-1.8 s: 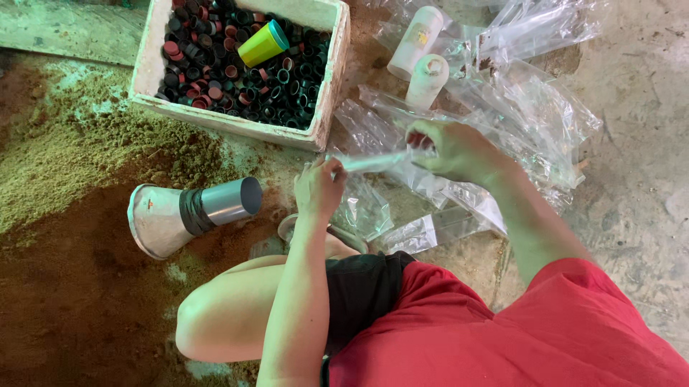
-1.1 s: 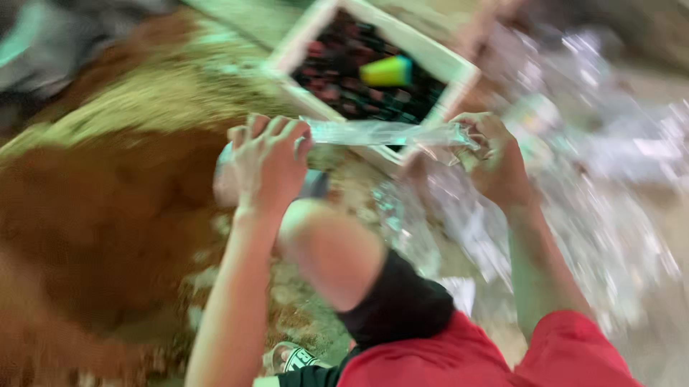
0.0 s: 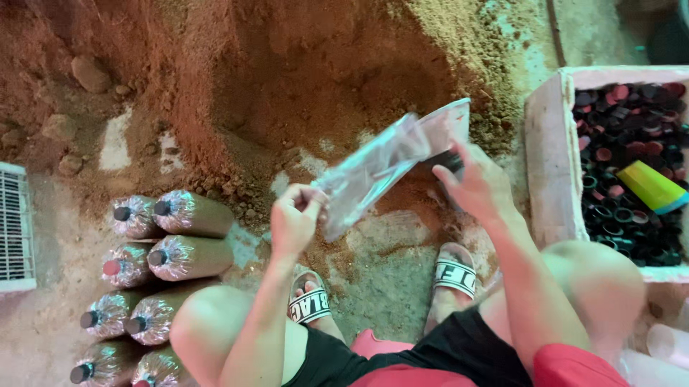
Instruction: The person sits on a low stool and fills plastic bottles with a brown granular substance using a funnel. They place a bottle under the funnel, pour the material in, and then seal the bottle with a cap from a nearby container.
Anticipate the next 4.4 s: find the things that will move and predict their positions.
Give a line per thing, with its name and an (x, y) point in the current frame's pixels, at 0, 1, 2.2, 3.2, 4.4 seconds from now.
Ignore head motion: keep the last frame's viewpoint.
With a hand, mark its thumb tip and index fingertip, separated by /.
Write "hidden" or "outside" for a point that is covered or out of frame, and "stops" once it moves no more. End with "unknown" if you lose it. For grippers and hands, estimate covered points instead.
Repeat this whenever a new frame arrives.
clear plastic bag: (368, 175) (366, 221) (376, 212) (372, 234) (377, 210)
left hand: (324, 192)/(326, 200) (361, 230)/(349, 235) (339, 223)/(336, 211) (355, 225)/(343, 212) (349, 206)/(350, 209)
right hand: (437, 169)/(451, 146) (380, 220)/(373, 199) (408, 201)/(410, 189) (369, 263)/(370, 195) (404, 185)/(402, 185)

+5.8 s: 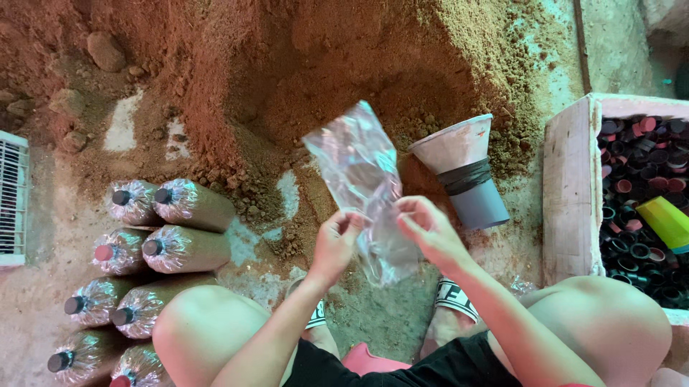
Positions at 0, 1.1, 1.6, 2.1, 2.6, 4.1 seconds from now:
clear plastic bag: (364, 191) (384, 202) (374, 195) (382, 195) (379, 206) (393, 290)
metal funnel with taped gray pipe: (463, 171) (463, 171) (463, 171) (463, 171) (463, 171) (446, 169)
left hand: (362, 212)/(371, 221) (373, 225)/(364, 217) (354, 211)/(351, 217) (360, 221)/(352, 227) (371, 238)/(354, 248) (362, 292)/(362, 286)
right hand: (395, 219)/(392, 206) (384, 247)/(395, 205) (404, 211)/(411, 216) (395, 232)/(407, 205) (423, 252)/(412, 237) (430, 203)/(438, 210)

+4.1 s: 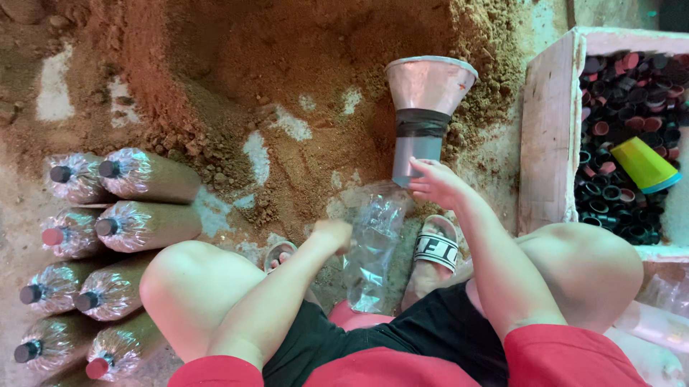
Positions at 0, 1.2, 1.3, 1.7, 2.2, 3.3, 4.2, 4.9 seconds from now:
clear plastic bag: (375, 245) (380, 240) (379, 239) (368, 234) (369, 221) (383, 234) (382, 224) (377, 231)
metal funnel with taped gray pipe: (424, 116) (415, 104) (411, 106) (407, 112) (412, 104) (409, 116) (413, 100) (412, 108)
left hand: (343, 249)/(343, 244) (376, 194)/(380, 190) (375, 191)/(376, 187) (363, 182)/(368, 180) (369, 165)/(361, 155) (382, 164)/(372, 169) (373, 149)/(371, 157) (376, 154)/(367, 166)
right hand: (408, 155)/(417, 162) (411, 171)/(424, 176) (412, 169)/(425, 175) (403, 175)/(416, 179) (408, 150)/(404, 162) (408, 161)/(406, 172) (423, 159)/(418, 161) (420, 159)/(409, 178)

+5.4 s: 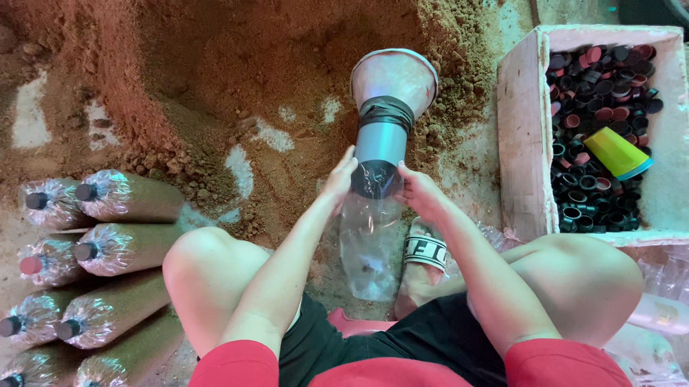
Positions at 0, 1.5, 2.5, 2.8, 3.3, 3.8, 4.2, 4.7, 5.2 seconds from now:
clear plastic bag: (371, 236) (367, 267) (364, 276) (367, 282) (363, 281) (368, 281) (361, 281) (363, 280) (357, 277)
metal funnel with taped gray pipe: (386, 111) (357, 133) (353, 140) (356, 149) (359, 142) stops
left hand: (356, 159)/(353, 147) (341, 164)/(332, 151) (334, 184)/(331, 182) (341, 193)/(332, 192) (338, 196)/(339, 198) (338, 193)/(343, 167) (342, 193)/(340, 167) (345, 186)/(342, 163) (352, 186)/(340, 160)
right hand: (396, 158)/(390, 178) (378, 167)/(375, 188) (367, 181)/(365, 195) (369, 197)/(375, 194) (376, 188)/(373, 196) (382, 186)/(375, 197) (374, 189)/(372, 197) (374, 184)/(374, 194) (372, 179)/(374, 192)

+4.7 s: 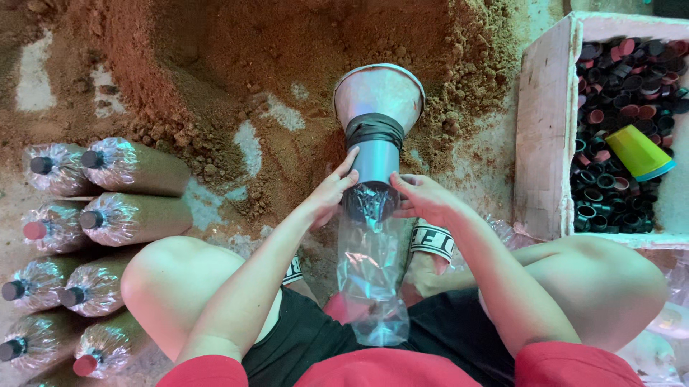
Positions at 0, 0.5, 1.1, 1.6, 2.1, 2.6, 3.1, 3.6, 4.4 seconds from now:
clear plastic bag: (372, 267) (367, 263) (369, 261) (384, 274) (369, 256) (359, 261) (344, 210) (335, 176) (339, 159)
metal funnel with taped gray pipe: (376, 126) (376, 124) (374, 124) (361, 137) (343, 141) (335, 148) (320, 91) (311, 64) (309, 46)
left hand: (361, 170)/(359, 146) (368, 170)/(356, 143) (374, 164)/(350, 147) (368, 184)/(340, 173) (353, 175)/(333, 169) (355, 193)/(313, 173) (340, 135)/(300, 125) (331, 103)/(291, 93) (322, 81)/(303, 90)
right hand: (389, 170)/(387, 180) (388, 164)/(387, 178) (376, 168)/(390, 179) (360, 184)/(381, 191) (336, 191)/(357, 178) (337, 202)/(365, 166) (328, 144)/(349, 115) (327, 121)/(343, 86) (305, 99)/(332, 79)

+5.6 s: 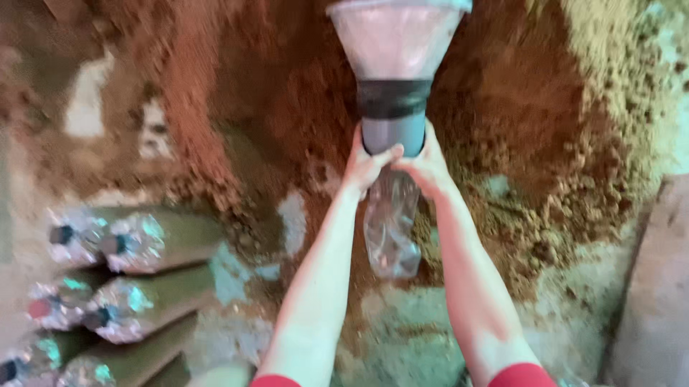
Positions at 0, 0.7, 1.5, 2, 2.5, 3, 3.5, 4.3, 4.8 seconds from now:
clear plastic bag: (392, 224) (402, 271) outside outside outside outside outside (350, 360) (356, 362)
metal funnel with taped gray pipe: (394, 84) (391, 122) (396, 271) (379, 298) (424, 332) (343, 276) (306, 316) (367, 233) (368, 233)
left hand: (409, 143)/(365, 117) (427, 214)/(357, 135) outside/(343, 334) outside/(300, 317) outside/(312, 341) (375, 323)/(334, 278) (357, 370)/(316, 335) (353, 292)/(341, 274) (365, 294)/(348, 278)
right hand: (386, 164)/(411, 115) (383, 214)/(436, 132) (362, 372)/(408, 313) outside/(426, 337) outside/(460, 341) outside/(376, 340) outside/(351, 361) (346, 314)/(387, 265) (360, 318)/(381, 287)

